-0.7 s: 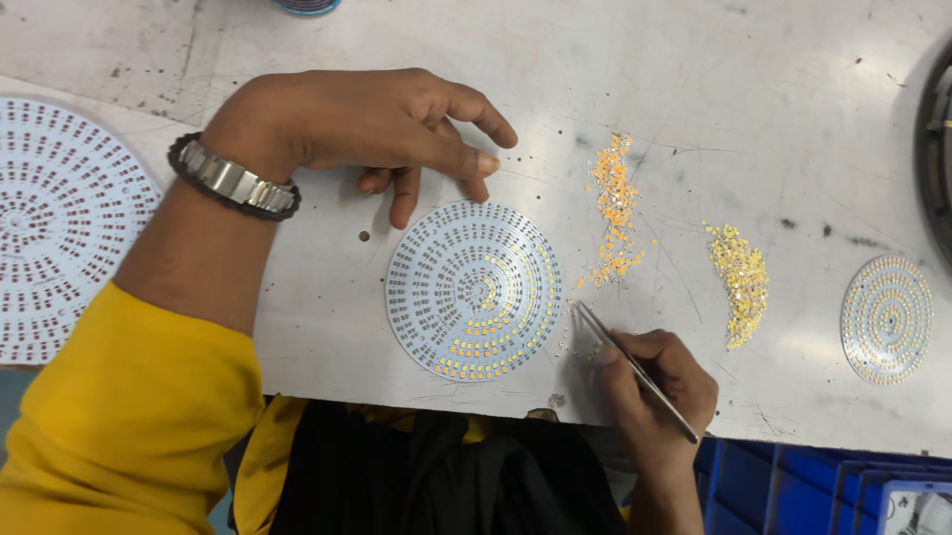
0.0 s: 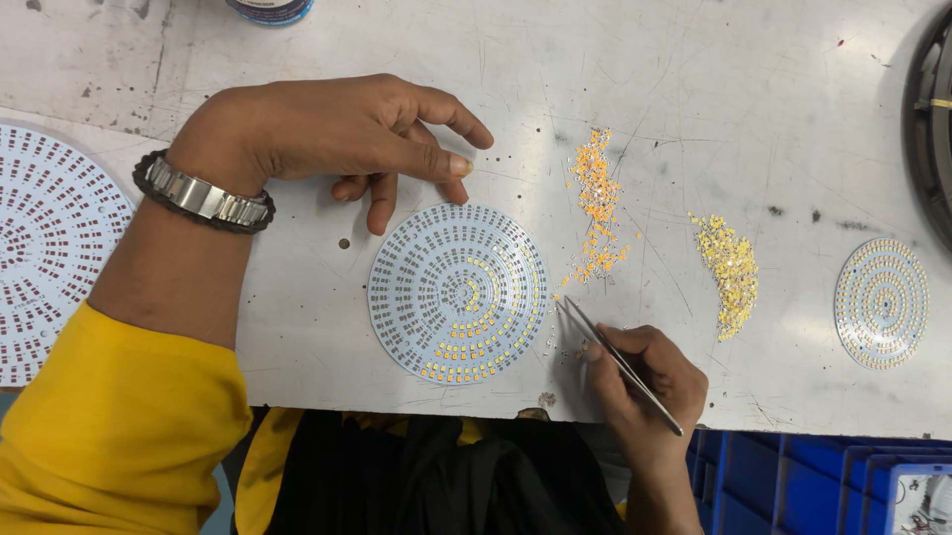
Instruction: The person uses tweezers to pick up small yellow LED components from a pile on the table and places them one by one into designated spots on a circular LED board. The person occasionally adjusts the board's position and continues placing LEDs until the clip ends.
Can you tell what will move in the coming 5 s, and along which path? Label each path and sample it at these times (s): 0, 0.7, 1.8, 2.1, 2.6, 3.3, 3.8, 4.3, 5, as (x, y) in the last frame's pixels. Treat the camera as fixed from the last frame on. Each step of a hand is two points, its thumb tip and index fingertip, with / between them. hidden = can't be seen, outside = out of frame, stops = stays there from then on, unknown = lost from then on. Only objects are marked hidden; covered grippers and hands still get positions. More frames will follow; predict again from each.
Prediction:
metal tweezers: (622, 366) (580, 376) (622, 345) (622, 354) (627, 351) (543, 428) (627, 426) (628, 423) (546, 418)
small yellow LED chip: (558, 297) (505, 319) hidden hidden hidden hidden hidden hidden hidden
small yellow LED chip: hidden hidden (565, 278) (554, 294) (564, 289) (497, 346) hidden hidden hidden
small yellow LED chip: hidden hidden hidden hidden hidden hidden (582, 339) (577, 343) (498, 339)
left hand: (461, 177)/(483, 141) (468, 177)/(489, 136) (454, 170)/(472, 135) (457, 170)/(474, 136) (458, 169)/(473, 134) (460, 168)/(474, 127) (447, 172)/(464, 132) (441, 169)/(460, 132) (450, 167)/(468, 128)
right hand: (594, 344)/(603, 335) (552, 363)/(556, 350) (599, 324)/(602, 315) (596, 334)/(601, 327) (605, 335)/(607, 326) (517, 395)/(539, 399) (608, 394)/(619, 398) (608, 393)/(620, 395) (522, 392)/(543, 397)

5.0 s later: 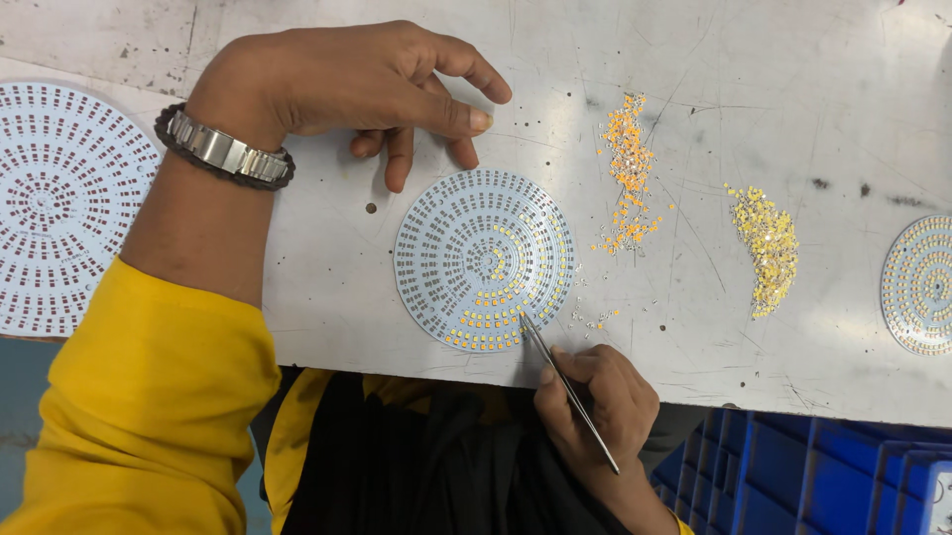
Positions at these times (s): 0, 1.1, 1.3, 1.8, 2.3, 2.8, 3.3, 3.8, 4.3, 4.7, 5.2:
metal tweezers: (570, 392) (651, 390) (656, 397) (589, 422) (563, 420) (639, 409) (612, 414) (579, 411) (562, 418) (562, 418) (671, 411)
small yellow LED chip: hidden (597, 315) (597, 315) (536, 341) (520, 338) hidden hidden hidden hidden hidden hidden
small yellow LED chip: hidden (597, 328) (597, 328) (597, 328) (597, 328) (597, 328) (564, 337) (526, 334) (518, 336) (516, 336) hidden
right hand: (545, 365)/(567, 371) (629, 364)/(642, 360) (628, 369)/(642, 365) (569, 389)/(584, 389) (542, 389)/(562, 391) (616, 380)/(633, 384) (587, 381)/(604, 387) (554, 382)/(573, 383) (539, 389)/(555, 390) (542, 391)/(560, 389) (643, 396)/(646, 391)

